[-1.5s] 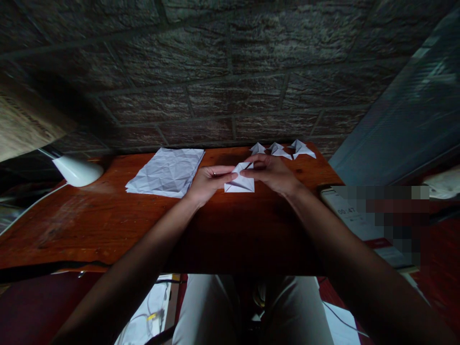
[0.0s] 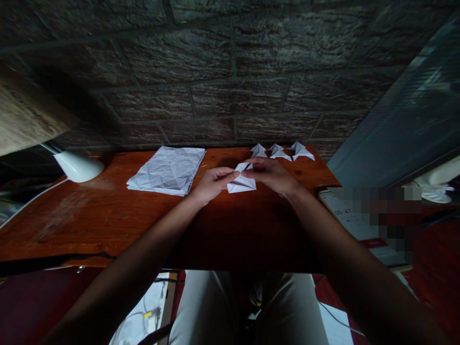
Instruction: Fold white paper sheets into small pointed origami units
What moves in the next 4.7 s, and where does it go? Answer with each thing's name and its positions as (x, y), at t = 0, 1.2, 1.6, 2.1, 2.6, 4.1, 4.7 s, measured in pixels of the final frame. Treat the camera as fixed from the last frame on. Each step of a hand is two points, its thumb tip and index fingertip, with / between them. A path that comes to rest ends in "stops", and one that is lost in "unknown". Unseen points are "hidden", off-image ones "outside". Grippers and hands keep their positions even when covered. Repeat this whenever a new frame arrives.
left hand: (242, 173)/(241, 176) (238, 170)/(240, 168) (239, 181)/(242, 170) (234, 186)/(238, 178) (234, 185)/(241, 176) (237, 181)/(237, 174) (239, 176)/(238, 175)
right hand: (242, 173)/(242, 165) (242, 168)/(244, 152) (242, 175)/(240, 169) (240, 182)/(238, 169) (239, 181)/(240, 172) stops

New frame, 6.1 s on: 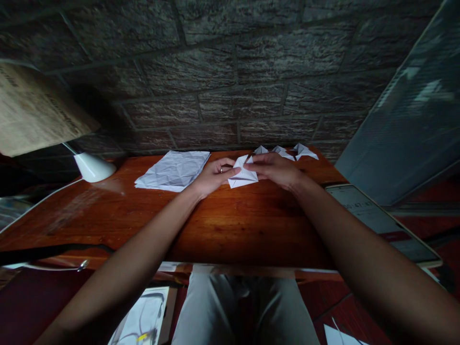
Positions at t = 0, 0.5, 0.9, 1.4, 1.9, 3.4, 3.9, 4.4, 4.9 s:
left hand: (242, 169)/(239, 168) (243, 170)/(242, 171) (242, 167)/(243, 167) (240, 163)/(239, 164) (243, 165)/(243, 167) (241, 163)/(239, 168) (239, 160)/(240, 168) (242, 163)/(242, 173) (243, 165)/(241, 177)

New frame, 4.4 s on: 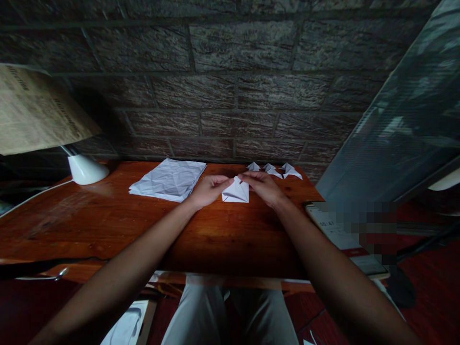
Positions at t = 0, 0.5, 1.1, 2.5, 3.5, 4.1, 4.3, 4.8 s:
folded white paper origami unit: (236, 191) (236, 193) (237, 192) (231, 182) (227, 177) stops
left hand: (236, 181)/(235, 189) (237, 183)/(234, 192) (237, 185)/(235, 189) (235, 183)/(231, 181) (231, 176)/(229, 172) (228, 171)/(229, 172) stops
right hand: (237, 177)/(235, 180) (235, 181)/(235, 182) (236, 179)/(235, 176) (234, 182)/(233, 183) (239, 170)/(236, 177) (234, 178)/(235, 175) (228, 189)/(228, 182) (226, 192)/(226, 187)

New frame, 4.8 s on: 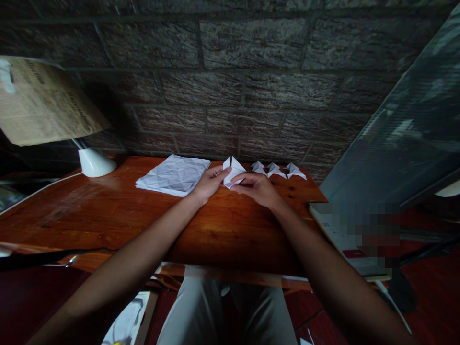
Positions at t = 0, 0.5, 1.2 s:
left hand: (234, 168)/(234, 173) (232, 170)/(228, 166) (232, 180)/(232, 176)

